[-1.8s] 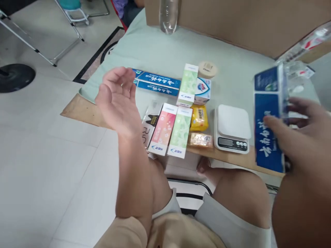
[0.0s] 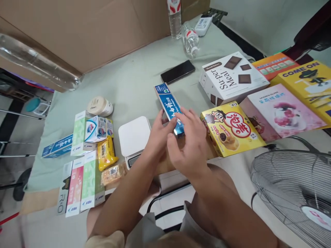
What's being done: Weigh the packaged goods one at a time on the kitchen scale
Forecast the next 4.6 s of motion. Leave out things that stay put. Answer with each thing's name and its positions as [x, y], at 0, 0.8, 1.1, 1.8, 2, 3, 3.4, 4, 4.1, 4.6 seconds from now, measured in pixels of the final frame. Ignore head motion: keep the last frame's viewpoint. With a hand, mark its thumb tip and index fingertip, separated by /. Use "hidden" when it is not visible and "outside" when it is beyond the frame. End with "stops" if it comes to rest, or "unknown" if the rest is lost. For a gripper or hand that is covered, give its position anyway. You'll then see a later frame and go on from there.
blue toothpaste box: [170, 108] [185, 94] [187, 92] [199, 86] stops
blue toothpaste box: [58, 146] [58, 146] [58, 146] [58, 146] [58, 146] [58, 146] [72, 149] [43, 154] [92, 149] [128, 140]
left hand: [181, 116]/[175, 109] [189, 101]/[185, 95] [190, 95]/[188, 93] [201, 96]/[202, 97] [200, 94]/[199, 95] outside/[1, 205] [0, 203]/[19, 196] outside outside [124, 163]/[128, 144]
right hand: [171, 134]/[173, 115] [172, 132]/[177, 116] [170, 133]/[174, 118] [176, 125]/[180, 112] [180, 122]/[184, 109] [88, 175]/[88, 178] [82, 150]/[69, 145] [42, 178]/[46, 145] [91, 160]/[97, 135] [130, 138]/[137, 128]

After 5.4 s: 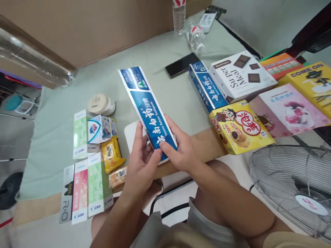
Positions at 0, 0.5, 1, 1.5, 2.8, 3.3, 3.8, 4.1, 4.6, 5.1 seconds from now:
blue toothpaste box: [147, 114] [186, 97] [189, 89] hidden hidden hidden [198, 89] stops
silver R&O toothpaste box: [67, 194] [67, 194] [67, 194] [67, 194] [70, 198] [58, 208] [25, 214] [102, 168] [138, 141] [134, 140]
left hand: [162, 145]/[140, 121] [195, 112]/[182, 97] [200, 105]/[194, 99] unknown
right hand: [158, 142]/[159, 115] [185, 133]/[186, 113] [180, 135]/[183, 112] [183, 133]/[186, 112] [79, 229]/[63, 230] [76, 226]/[54, 230] [74, 228]/[56, 221] [116, 183]/[112, 161] [151, 146]/[146, 131] [145, 153]/[142, 132]

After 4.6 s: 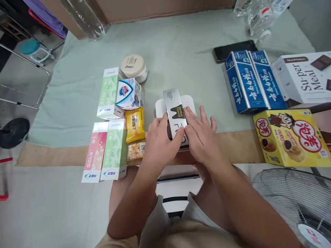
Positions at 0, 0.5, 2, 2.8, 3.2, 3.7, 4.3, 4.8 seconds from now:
silver R&O toothpaste box: [175, 116] [181, 110] [291, 73] hidden hidden hidden [283, 78] [283, 78]
pink and white toothpaste box: [95, 152] [95, 152] [95, 152] [95, 152] [99, 154] [77, 155] [141, 117] [177, 113]
left hand: [179, 127]/[173, 122] [183, 130]/[182, 121] [285, 81]/[277, 80] [60, 134]/[54, 155] [108, 154]/[105, 138] [82, 157]/[79, 154] [120, 156]/[123, 124] [177, 140]/[178, 127]
right hand: [187, 125]/[181, 109] [184, 130]/[183, 106] [323, 117]/outside [170, 144]/[165, 139] [103, 179]/[87, 178] [93, 181]/[83, 179] [145, 147]/[150, 120] [183, 135]/[180, 119]

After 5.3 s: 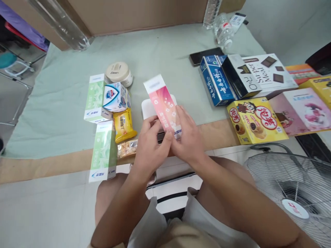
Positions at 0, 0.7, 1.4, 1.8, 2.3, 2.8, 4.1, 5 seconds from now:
pink and white toothpaste box: [164, 107] [219, 71] [224, 74] stops
green and white toothpaste box: [103, 152] [103, 152] [103, 152] [103, 152] [104, 154] [84, 159] [215, 116] [217, 113]
left hand: [173, 127]/[171, 120] [225, 82]/[216, 75] [228, 82]/[226, 84] [155, 97]/[161, 112] [111, 150]/[105, 144] [85, 159]/[83, 152] [226, 143]/[210, 118] [223, 141]/[215, 120]
right hand: [165, 129]/[169, 105] [260, 109]/[269, 92] [270, 109]/[270, 101] [197, 126]/[195, 122] [101, 161]/[93, 163] [89, 172]/[88, 155] [215, 140]/[212, 121] [215, 142]/[212, 125]

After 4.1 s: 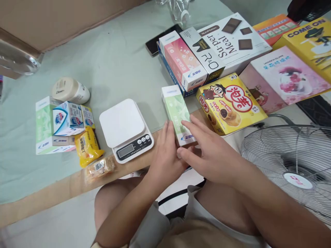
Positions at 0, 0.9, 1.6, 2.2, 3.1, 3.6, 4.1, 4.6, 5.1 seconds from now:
green and white toothpaste box: [179, 116] [183, 110] [191, 124] stops
green and white toothpaste box: [44, 125] [44, 125] [44, 125] [46, 132] [102, 132] [102, 133] [121, 118] [182, 108] [182, 106]
left hand: [194, 145]/[176, 118] [193, 142]/[183, 118] [119, 156]/[111, 173] [66, 147]/[51, 141] [105, 195]/[78, 157] [109, 157]/[101, 136] [126, 164]/[130, 130] [183, 152]/[178, 120] [190, 146]/[181, 114]
right hand: [176, 148]/[177, 122] [177, 150]/[176, 128] [143, 161]/[134, 155] [49, 175]/[50, 162] [116, 145]/[112, 123] [126, 136]/[130, 117] [139, 137]/[132, 123] [195, 127]/[191, 112] [191, 129]/[190, 115]

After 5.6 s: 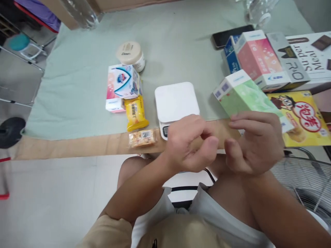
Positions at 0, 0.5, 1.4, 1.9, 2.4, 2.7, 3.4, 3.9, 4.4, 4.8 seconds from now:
green and white toothpaste box: [239, 122] [239, 122] [239, 122] [239, 122] [239, 122] [239, 122] [239, 122] [239, 122] [231, 108] [224, 96]
green and white toothpaste box: [251, 101] [251, 101] [251, 101] [251, 101] [251, 101] [251, 101] [251, 101] [251, 101] [249, 100] [243, 90]
pink and white toothpaste box: [114, 89] [107, 83] [111, 90] [135, 57] [183, 98] [180, 102] [182, 100] [183, 98] stops
left hand: [217, 136]/[210, 146] [107, 90]/[117, 82] [115, 108]/[109, 104] [150, 120]/[118, 93] [184, 124]/[178, 113] [176, 120]/[171, 109] [181, 121]/[178, 110] [204, 139]/[206, 134] [250, 131]/[240, 107] [232, 121]/[224, 102]
right hand: [225, 136]/[225, 125] [134, 108]/[129, 88] [129, 108]/[128, 89] [124, 90]/[134, 68] [189, 107]/[185, 100] [201, 103]/[198, 93] [175, 129]/[180, 106] [257, 116]/[286, 87] [252, 121]/[269, 96] [242, 119]/[258, 93]

